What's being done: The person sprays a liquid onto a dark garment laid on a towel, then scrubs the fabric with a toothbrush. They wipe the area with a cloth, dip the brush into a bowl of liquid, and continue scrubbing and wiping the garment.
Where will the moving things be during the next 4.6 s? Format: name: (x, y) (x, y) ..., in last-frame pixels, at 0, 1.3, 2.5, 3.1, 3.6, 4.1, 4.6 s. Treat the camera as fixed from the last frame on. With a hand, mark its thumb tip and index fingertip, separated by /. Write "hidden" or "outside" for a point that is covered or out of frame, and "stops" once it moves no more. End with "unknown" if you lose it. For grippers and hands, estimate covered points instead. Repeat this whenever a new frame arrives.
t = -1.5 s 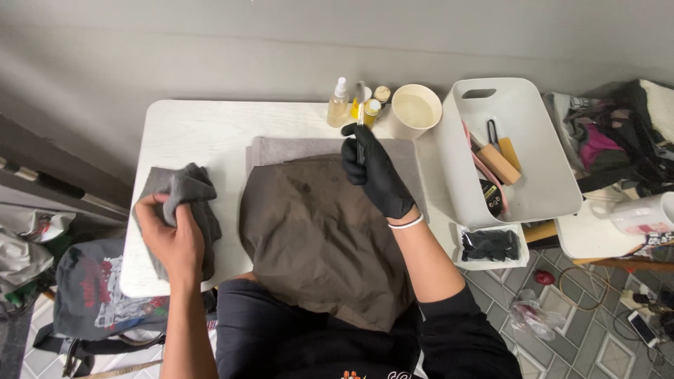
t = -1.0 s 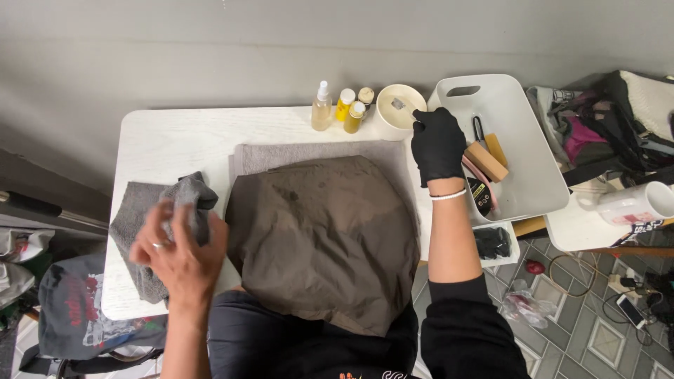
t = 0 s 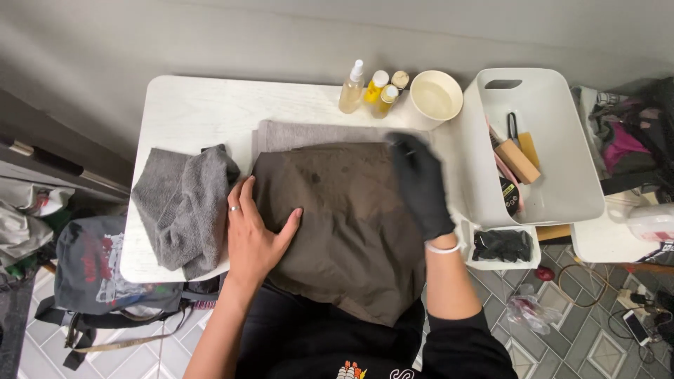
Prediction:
toothbrush: hidden (308, 200) (310, 194) (321, 199) (323, 213) (326, 205) (319, 207)
left hand: (298, 209)/(251, 178) (256, 202)/(248, 197) (250, 206)/(254, 186) (249, 207)/(253, 185) (249, 208)/(262, 193) stops
right hand: (396, 142)/(392, 131) (322, 203)/(309, 197) (326, 200)/(317, 197) (340, 199)/(324, 196) (334, 213)/(323, 210) (340, 208)/(330, 203) (333, 204)/(325, 201)

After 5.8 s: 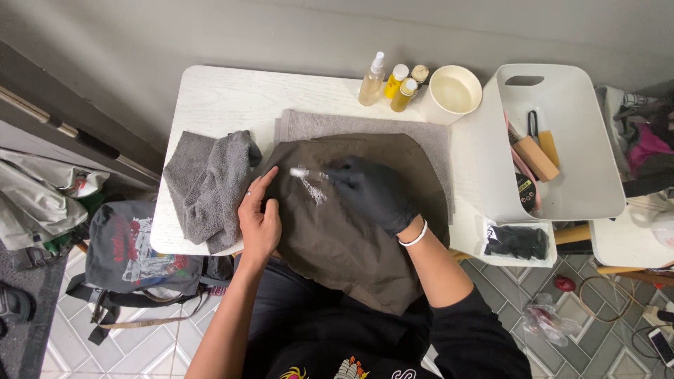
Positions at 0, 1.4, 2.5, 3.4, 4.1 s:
toothbrush: (319, 174) (336, 197) (347, 181) (356, 169) (349, 191)
right hand: (335, 184)/(323, 174) (347, 196)/(337, 191) (359, 181)/(350, 179) (366, 174)/(359, 166) (362, 197)/(353, 188)

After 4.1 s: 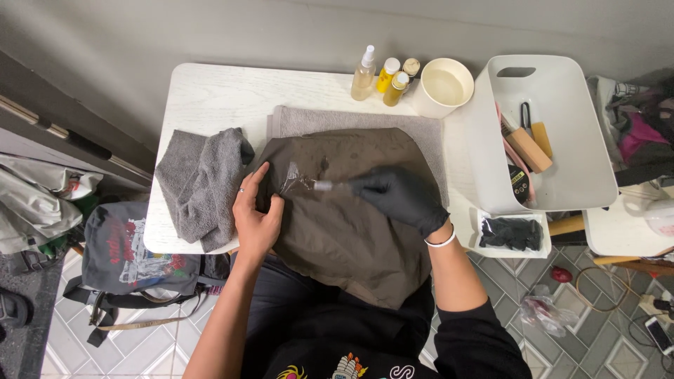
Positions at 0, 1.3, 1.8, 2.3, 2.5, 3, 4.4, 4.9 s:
toothbrush: (342, 186) (341, 187) (345, 190) (336, 194) (329, 191) (318, 176) (332, 190) (349, 183)
right hand: (356, 192)/(346, 183) (354, 192)/(344, 186) (357, 195)/(348, 187) (346, 196)/(337, 189) (341, 195)/(331, 188) (329, 177)/(318, 174) (342, 192)/(332, 184) (358, 185)/(351, 176)

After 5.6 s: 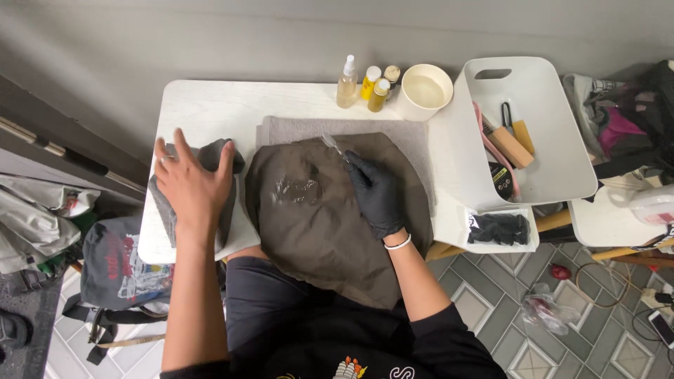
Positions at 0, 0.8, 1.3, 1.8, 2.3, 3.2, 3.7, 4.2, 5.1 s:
dark grey fluffy cloth: (200, 192) (219, 197) (213, 197) (193, 194) (204, 195) (200, 202) (158, 203) (191, 208) (192, 206)
left hand: (234, 144)/(178, 133) (225, 152)/(197, 141) (178, 131)/(183, 133) (267, 183)/(234, 163) (212, 190)/(193, 160) (239, 195)/(235, 193) (103, 162)/(59, 137) (314, 215)/(317, 194) (311, 191)/(313, 185)

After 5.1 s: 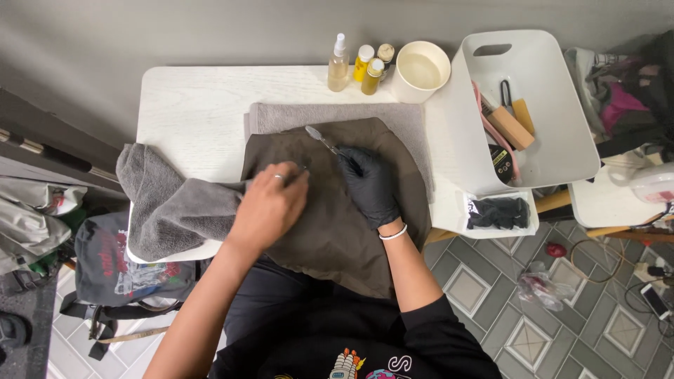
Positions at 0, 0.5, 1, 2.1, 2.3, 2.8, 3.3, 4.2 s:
toothbrush: (331, 146) (331, 147) (334, 146) (333, 144) (334, 144) (346, 137) (347, 133) (370, 114)
left hand: (304, 185)/(306, 179) (289, 191)/(287, 173) (300, 179)/(309, 157) (262, 155)/(263, 134) (296, 186)/(302, 173) (260, 184)/(252, 169) (199, 159)/(177, 144) (300, 192)/(288, 197)
right hand: (338, 154)/(338, 147) (336, 157)/(338, 149) (340, 151)/(341, 144) (340, 156)/(341, 146) (340, 156)/(341, 146) (359, 154)/(351, 142) (361, 151)/(349, 144) (381, 135)/(379, 121)

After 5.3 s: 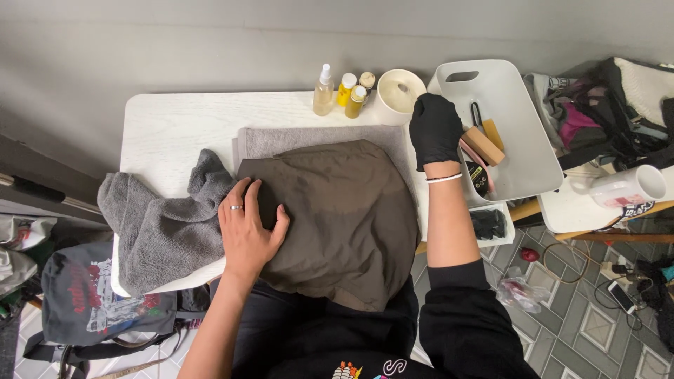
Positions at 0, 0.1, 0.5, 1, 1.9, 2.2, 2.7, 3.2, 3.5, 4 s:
toothbrush: (412, 96) (408, 93) (402, 98) (395, 99) (409, 104) (412, 102) (410, 104) (377, 105) (305, 154) (308, 172)
left hand: (279, 205)/(259, 182) (279, 205)/(259, 182) (278, 206)/(257, 183) (277, 206)/(255, 181) (277, 206)/(254, 182) (277, 205)/(253, 180) (275, 206)/(253, 182) (287, 207)/(261, 177) (296, 216)/(280, 184) (303, 216)/(264, 169)
right hand: (419, 100)/(416, 99) (415, 97)/(413, 96) (413, 96)/(410, 97) (408, 94)/(404, 103) (421, 114)/(419, 126) (424, 112)/(418, 125) (421, 120)/(417, 127) (392, 120)/(379, 116) (325, 159)/(313, 151) (317, 168)/(313, 165)

